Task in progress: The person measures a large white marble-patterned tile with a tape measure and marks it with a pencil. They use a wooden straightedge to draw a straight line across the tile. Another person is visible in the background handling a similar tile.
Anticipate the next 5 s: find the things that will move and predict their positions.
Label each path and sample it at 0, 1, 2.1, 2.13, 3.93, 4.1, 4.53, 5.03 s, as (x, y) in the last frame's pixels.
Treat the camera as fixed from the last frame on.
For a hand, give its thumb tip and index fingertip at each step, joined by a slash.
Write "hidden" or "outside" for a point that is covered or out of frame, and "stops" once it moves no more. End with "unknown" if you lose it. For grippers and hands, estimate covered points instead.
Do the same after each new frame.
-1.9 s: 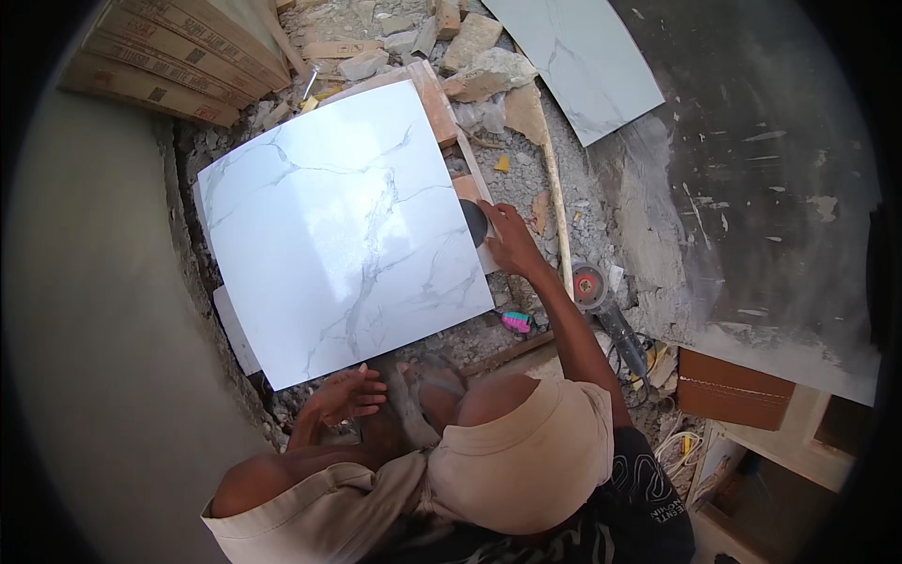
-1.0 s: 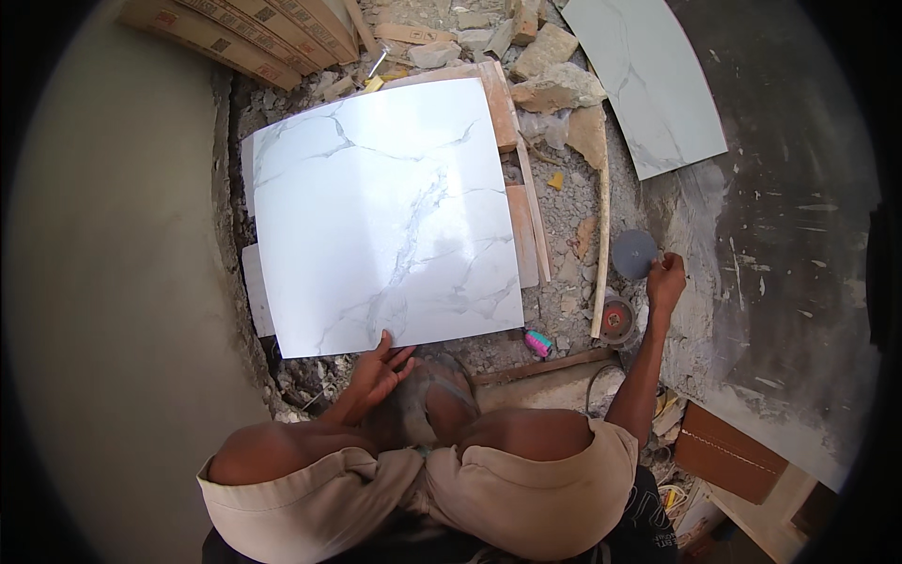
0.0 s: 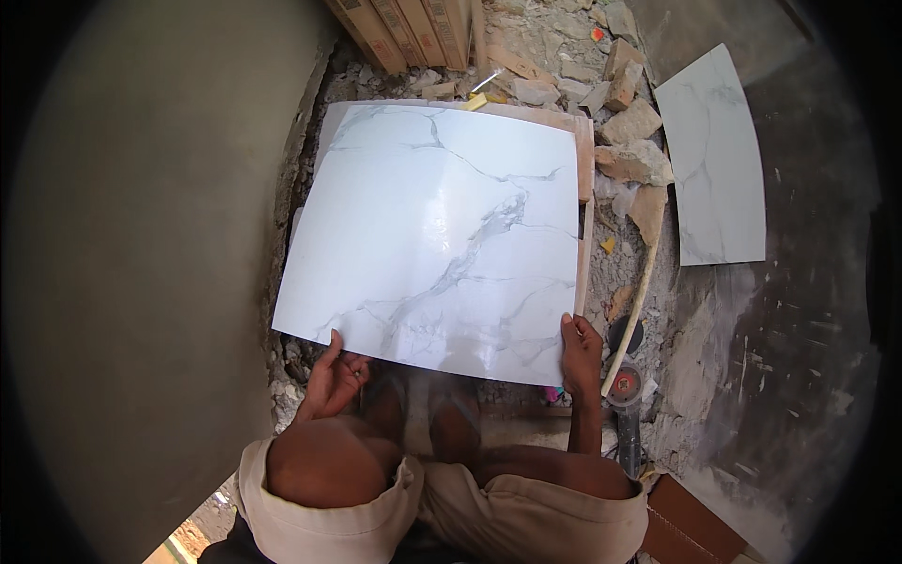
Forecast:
large white marble-patterned tile: (437, 240) (456, 13) (464, 34) (469, 35) (436, 242) (441, 237) stops
left hand: (330, 333)/(354, 333) outside outside outside (346, 317)/(359, 319) (358, 315)/(371, 319) (364, 317)/(378, 319) (374, 319)/(385, 320)
right hand: (568, 319)/(559, 330) outside/(655, 12) outside/(661, 14) outside/(663, 17) (561, 365)/(552, 333) (560, 365)/(550, 331) (565, 251)/(572, 241) (562, 179)/(560, 198)

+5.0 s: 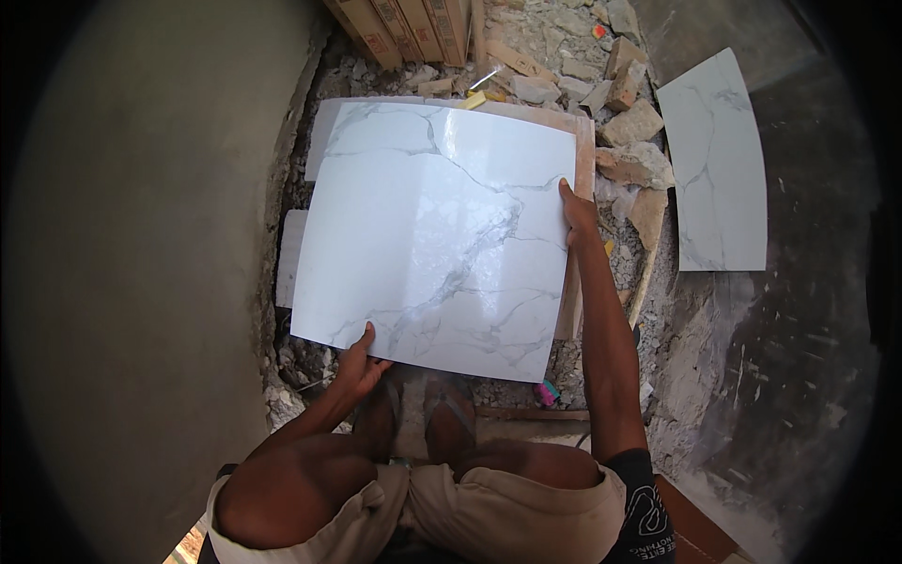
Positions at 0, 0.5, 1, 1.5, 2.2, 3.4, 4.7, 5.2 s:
large white marble-patterned tile: (440, 235) (437, 234) (438, 233) (433, 234) (473, 214) (453, 236) (433, 224) (439, 224)
left hand: (368, 324)/(378, 324) (370, 324)/(377, 322) (371, 324)/(376, 321) (336, 314)/(369, 309) (328, 284)/(359, 270) (329, 149)/(339, 176) (324, 159)/(311, 153) (314, 220)/(298, 210)
right hand: (559, 181)/(557, 199) (557, 180)/(555, 199) (560, 182)/(560, 199) (557, 175)/(558, 195) (648, 218)/(621, 224) (548, 340)/(538, 326) (454, 307)/(463, 279) (529, 131)/(539, 112)

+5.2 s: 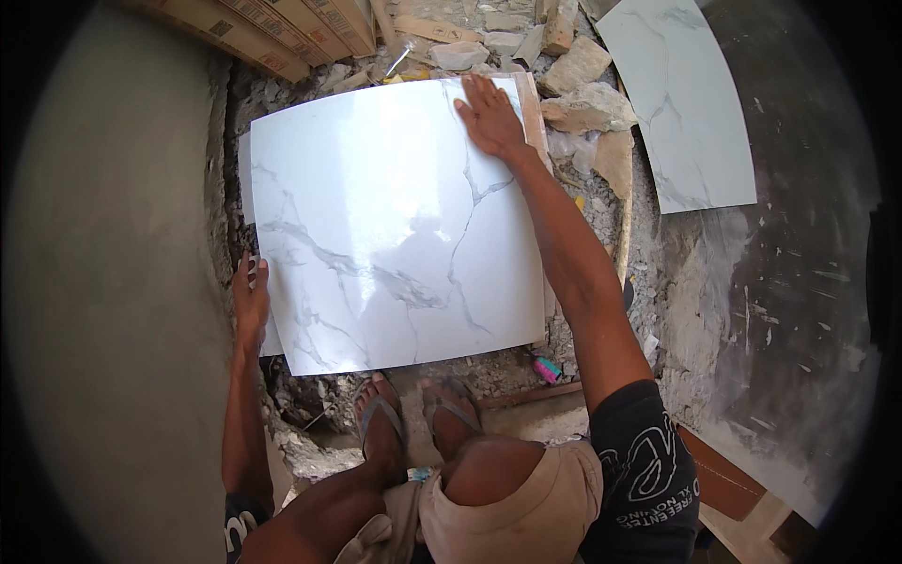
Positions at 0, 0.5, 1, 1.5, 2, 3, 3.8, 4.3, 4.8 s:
large white marble-patterned tile: (395, 223) (388, 221) (401, 213) (398, 208) (411, 214) stops
teal and pink tape measure: (547, 369) (547, 369) (547, 369) (547, 369) (522, 404) (443, 378) (442, 371) (447, 365) (557, 324)
left hand: (263, 262)/(248, 255) (266, 253)/(272, 254) (277, 236)/(279, 232) (270, 254)/(269, 245) (451, 378)/(454, 328) (459, 372)/(454, 362) (430, 342)/(432, 339) (353, 341)/(358, 341) (290, 332)/(290, 340)
right hand: (459, 103)/(467, 79) (529, 246)/(535, 247) (540, 216)/(543, 230) (577, 306)/(579, 309) (516, 405)/(518, 390) (559, 343)/(561, 341) (430, 390)/(439, 345) (447, 381)/(445, 344) (555, 338)/(552, 304)

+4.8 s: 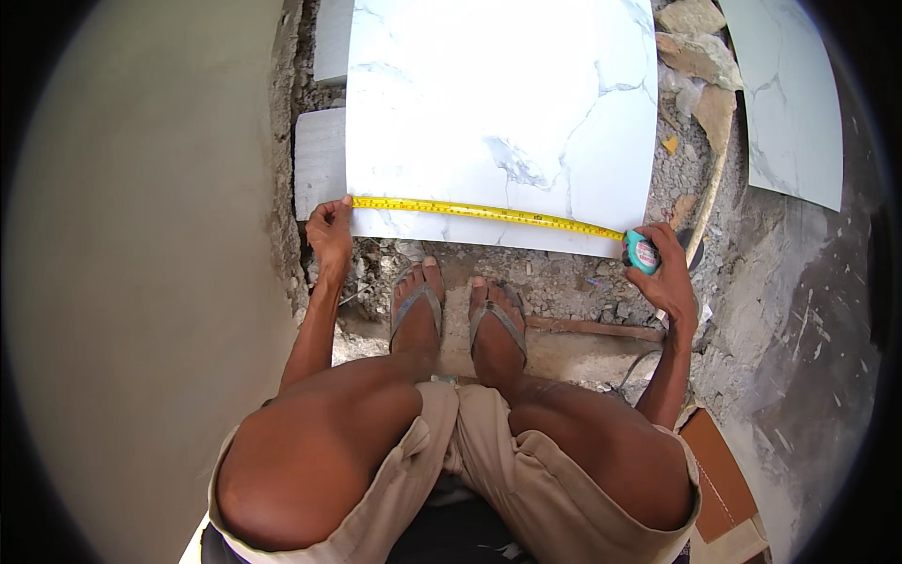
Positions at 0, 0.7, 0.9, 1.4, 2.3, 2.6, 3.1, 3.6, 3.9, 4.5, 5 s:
teal and pink tape measure: (641, 252) (658, 244) (659, 242) (657, 250) (659, 248) (659, 251) (658, 253) (656, 252) (652, 249) (641, 241) (640, 235)
short pencil: hidden hidden hidden hidden (635, 268) (569, 250) (564, 243) (564, 242) (559, 235) (548, 220) (542, 210)
left hand: (343, 199)/(340, 209) (349, 197)/(344, 205) (345, 199)/(338, 205) (507, 215)/(509, 194) (536, 216)/(543, 212) (536, 207)/(542, 207) (539, 207)/(549, 206) (538, 207)/(547, 205) (527, 199)/(532, 195) (519, 192)/(529, 189) (519, 190)/(537, 189)
right hand: (630, 270)/(635, 234) (650, 269)/(654, 229) (649, 264)/(654, 230) (647, 261)/(653, 231) (629, 258)/(637, 240) (566, 249)/(565, 241) (564, 237)/(560, 238) (563, 236)/(560, 235) (555, 239)/(553, 241) (534, 239)/(542, 230) (534, 231)/(544, 221)

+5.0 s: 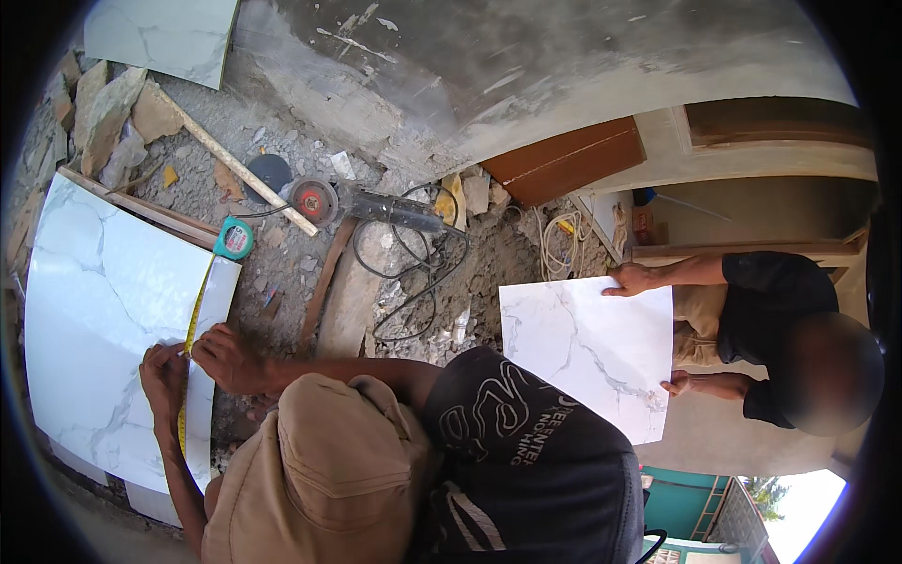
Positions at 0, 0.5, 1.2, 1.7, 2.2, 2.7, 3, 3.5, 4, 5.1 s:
teal and pink tape measure: (234, 238) (232, 240) (229, 240) (228, 238) (229, 232) (234, 232) (235, 232) (237, 233) (231, 233) (184, 242)
short pencil: (189, 352) (189, 353) (190, 355) (230, 341) (360, 405) hidden hidden hidden hidden hidden
cut marble-patterned tile with brown back: (592, 352) (592, 352) (592, 352) (592, 352) (592, 352) (592, 352) (592, 352) (592, 352) (538, 409) (509, 465)
left hand: (180, 360)/(180, 344) (182, 363)/(179, 349) (179, 362)/(177, 349) (177, 361)/(175, 349) (179, 355)/(176, 343) (182, 352)/(180, 342) (183, 352)/(181, 342) (186, 357)/(185, 343) (179, 360)/(177, 347) (157, 369)/(157, 355)
right hand: (207, 362)/(198, 353) (202, 360)/(196, 352) (202, 363)/(196, 353) (236, 350)/(241, 348) (364, 393)/(362, 395) (363, 393)/(361, 393) (365, 390)/(363, 389) (384, 393)/(381, 389) (599, 437)/(609, 405) (542, 529)/(550, 505)

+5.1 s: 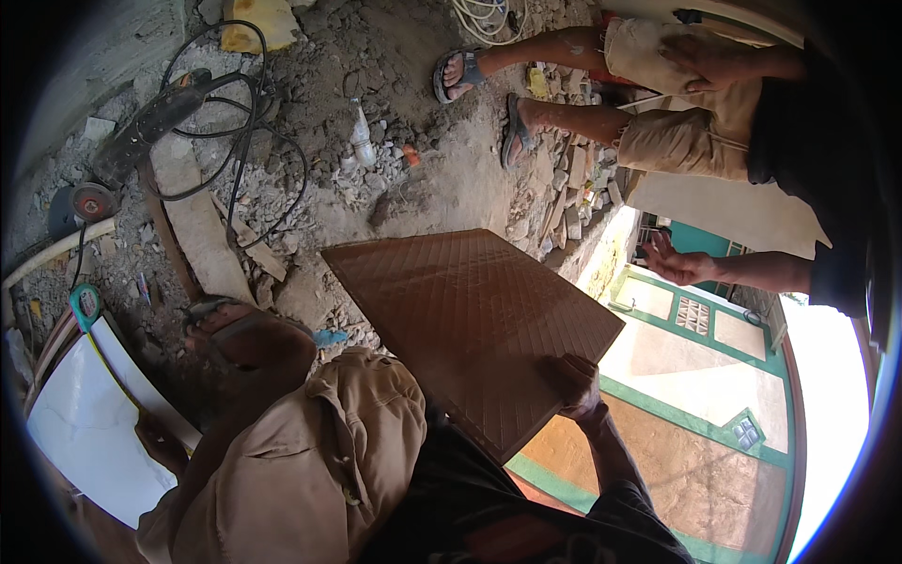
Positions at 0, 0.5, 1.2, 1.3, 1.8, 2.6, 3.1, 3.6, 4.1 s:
teal and pink tape measure: (86, 306) (85, 298) (86, 297) (86, 297) (84, 299) (86, 300) (95, 274) (94, 277) (96, 282)
cut marble-patterned tile with brown back: (476, 327) (478, 333) (472, 337) (473, 336) (472, 337) (465, 293) (493, 244) (484, 263) (452, 341)
right hand: (538, 394)/(542, 366) (541, 404)/(536, 371) (529, 410)/(527, 379) (532, 409)/(528, 380) (534, 408)/(528, 379) (550, 353)/(545, 333) (557, 291)/(569, 260) (563, 314)/(566, 299) (503, 417)/(496, 392)

